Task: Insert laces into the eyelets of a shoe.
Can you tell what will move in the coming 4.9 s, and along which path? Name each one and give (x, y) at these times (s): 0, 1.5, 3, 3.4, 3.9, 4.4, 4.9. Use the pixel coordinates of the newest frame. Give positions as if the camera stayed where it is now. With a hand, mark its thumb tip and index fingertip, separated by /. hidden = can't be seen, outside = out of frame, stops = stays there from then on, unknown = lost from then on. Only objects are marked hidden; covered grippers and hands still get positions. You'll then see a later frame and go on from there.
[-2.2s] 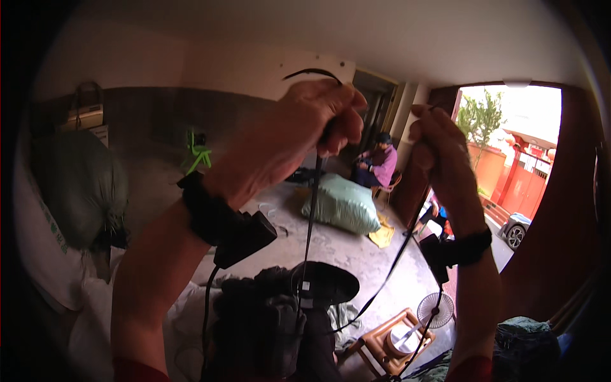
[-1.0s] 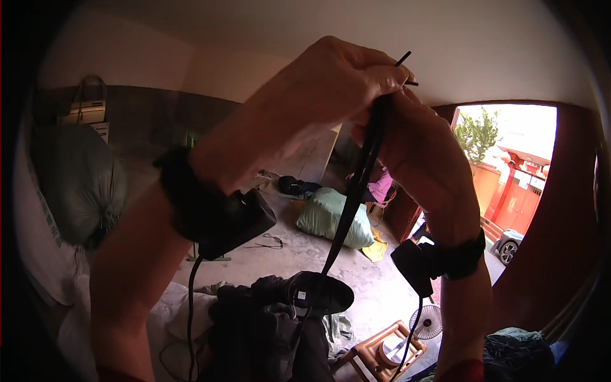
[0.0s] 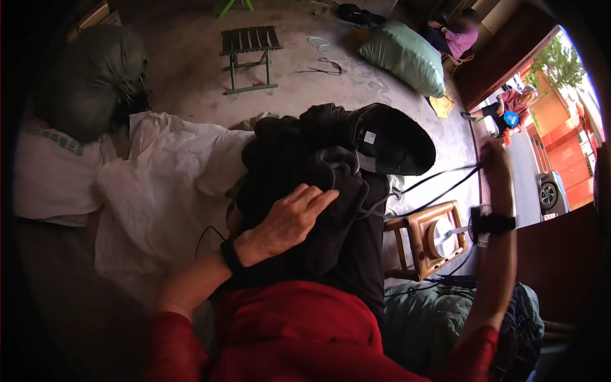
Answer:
black shoelace: (420, 191) (365, 220) (362, 223) (359, 223) (359, 220) (358, 226) (366, 223)
left hand: (316, 211)/(339, 192) (311, 215)/(328, 196) (319, 236)/(330, 220) (316, 235)/(318, 229) (314, 229)/(316, 226) (315, 225)/(323, 220) (325, 228)/(339, 218)
right hand: (501, 141)/(493, 141) (344, 244)/(350, 238) (339, 264)/(341, 251) (346, 253)/(344, 244) (335, 241)/(346, 235) (348, 250)/(356, 240) (375, 246)/(368, 238)

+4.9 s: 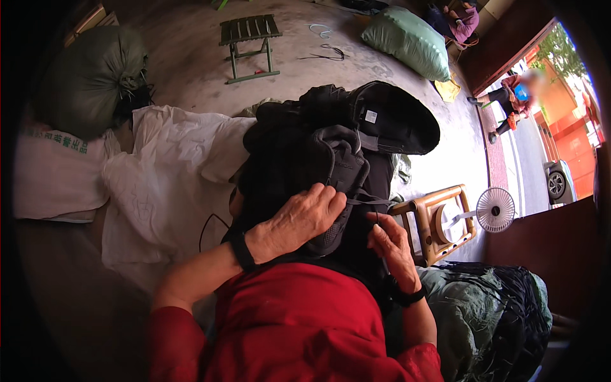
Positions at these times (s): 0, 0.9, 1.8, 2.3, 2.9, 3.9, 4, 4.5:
black sneaker: (339, 183) (333, 185) (333, 187) (335, 189) (339, 188) (334, 192) (331, 193) (319, 194)
black shoelace: (365, 202) (344, 197) (352, 194) (356, 198) (361, 192) hidden hidden (382, 136)
left hand: (322, 208)/(336, 196) (317, 200)/(319, 190) (309, 204)/(317, 189) (313, 207)/(320, 188) (332, 228)/(336, 165) (313, 179)/(330, 156) (321, 167)/(335, 149) (326, 116)/(330, 129)
right hand: (375, 225)/(368, 218) (352, 216)/(351, 197) (355, 217)/(353, 208) (364, 214)/(365, 216) (379, 193)/(373, 204) unknown

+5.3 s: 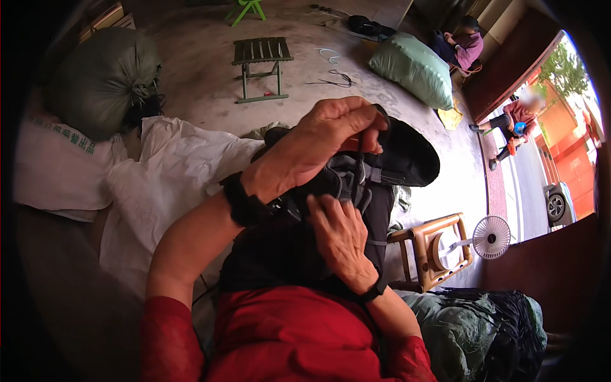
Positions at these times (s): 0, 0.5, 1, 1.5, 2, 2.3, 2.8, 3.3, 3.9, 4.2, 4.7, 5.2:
black sneaker: (336, 191) (332, 215) (332, 215) (332, 215) (332, 215) (332, 215) (332, 215) (332, 215) (340, 199) (340, 216) (336, 220) (337, 222)
black shoelace: (360, 167) (331, 219) (326, 213) (323, 217) (328, 223) (332, 222) (331, 218) (333, 220) (343, 227) (355, 238) (362, 240) (365, 238)
left hand: (371, 108)/(381, 129) (258, 98)/(270, 106) (138, 134)/(141, 134) (110, 135)/(114, 133) (304, 201)/(304, 199) (303, 218)/(301, 213) (306, 209)/(304, 206) (314, 206)/(313, 204) (320, 216)/(321, 214) (323, 217)/(319, 214) (324, 221)/(328, 209) (330, 213)/(335, 208)
right hand: (315, 219)/(315, 198) (391, 241)/(391, 233) (492, 246)/(491, 241) (495, 272)/(496, 268) (361, 228)/(359, 228) (361, 229)/(359, 229) (362, 231)/(365, 229) (351, 226)/(358, 229) (351, 228)/(359, 221) (360, 231)/(361, 217) (350, 230)/(354, 225) (352, 224)/(359, 220)

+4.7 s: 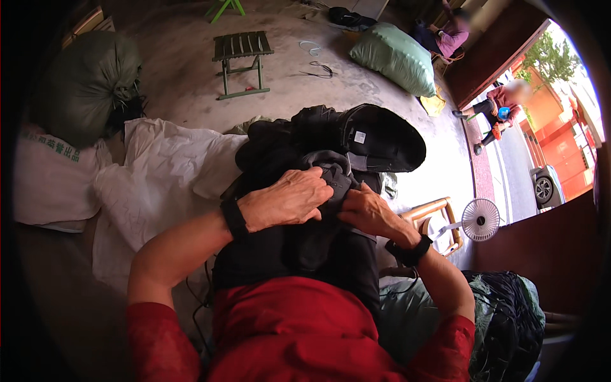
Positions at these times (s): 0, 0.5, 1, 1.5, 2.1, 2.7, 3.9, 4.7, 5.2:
black shoelace: (353, 229) (356, 228) (354, 225) (355, 222) (347, 205) (391, 179) (348, 208) (340, 204) (409, 194)
left hand: (314, 213)/(317, 200) (320, 204)/(324, 199) (320, 218)/(317, 205) (313, 212)/(317, 206) (309, 215)/(314, 210) (331, 229)/(328, 213) (312, 205)/(308, 198) (343, 190)/(336, 195) (315, 213)/(318, 201)
right hand: (341, 220)/(344, 215) (342, 214)/(348, 209) (345, 202)/(345, 204) (348, 193)/(347, 198) (348, 193)/(348, 191) (457, 143)/(452, 145) (365, 210)/(361, 209) (345, 207)/(339, 202) (501, 188)/(501, 181)

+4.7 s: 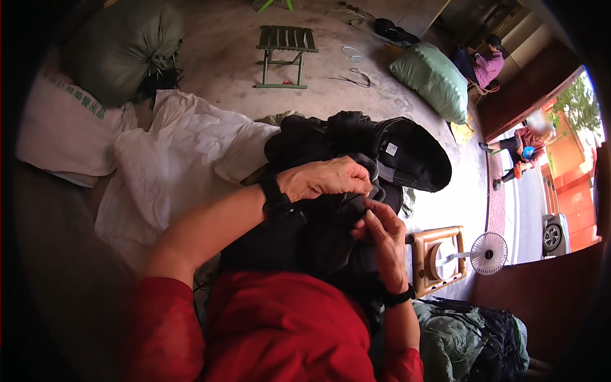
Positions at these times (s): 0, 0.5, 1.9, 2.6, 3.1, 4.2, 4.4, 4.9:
black shoelace: (363, 208) (426, 213) hidden (355, 216) (359, 215) (413, 187) (396, 189) (341, 196)
left hand: (370, 195)/(361, 198) (336, 213)/(343, 202) (360, 185)/(362, 179) (342, 179)/(355, 171) (363, 193)/(359, 180) (363, 187)/(358, 180) (370, 190)/(369, 175) (337, 168)/(343, 179)
right hand: (368, 212)/(362, 207) (514, 223)/(515, 216) unknown

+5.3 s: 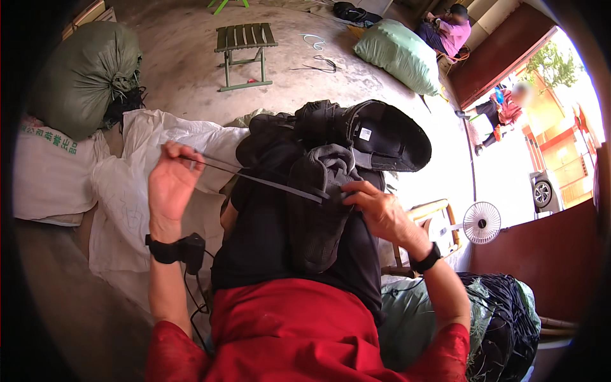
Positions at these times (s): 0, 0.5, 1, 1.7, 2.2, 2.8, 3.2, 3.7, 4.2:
black shoelace: (263, 181) (279, 212) (333, 213) (321, 204) (321, 207) (326, 210) (304, 191) (230, 180) (307, 181)
left hand: (167, 146)/(169, 150) (247, 159)/(260, 166) (327, 210)/(329, 196) (307, 186)/(301, 180) (312, 210)/(306, 198) (324, 217)/(308, 220) (273, 156)/(275, 163) (105, 135)/(111, 130) (302, 179)/(295, 179)
right hand: (365, 202)/(352, 199) (362, 215)/(356, 213) (352, 222)/(346, 212) (347, 214)/(347, 213) (347, 212)/(347, 212) (334, 209)/(341, 208) (363, 189)/(359, 178) (354, 189)/(352, 177) (342, 219)/(346, 210)

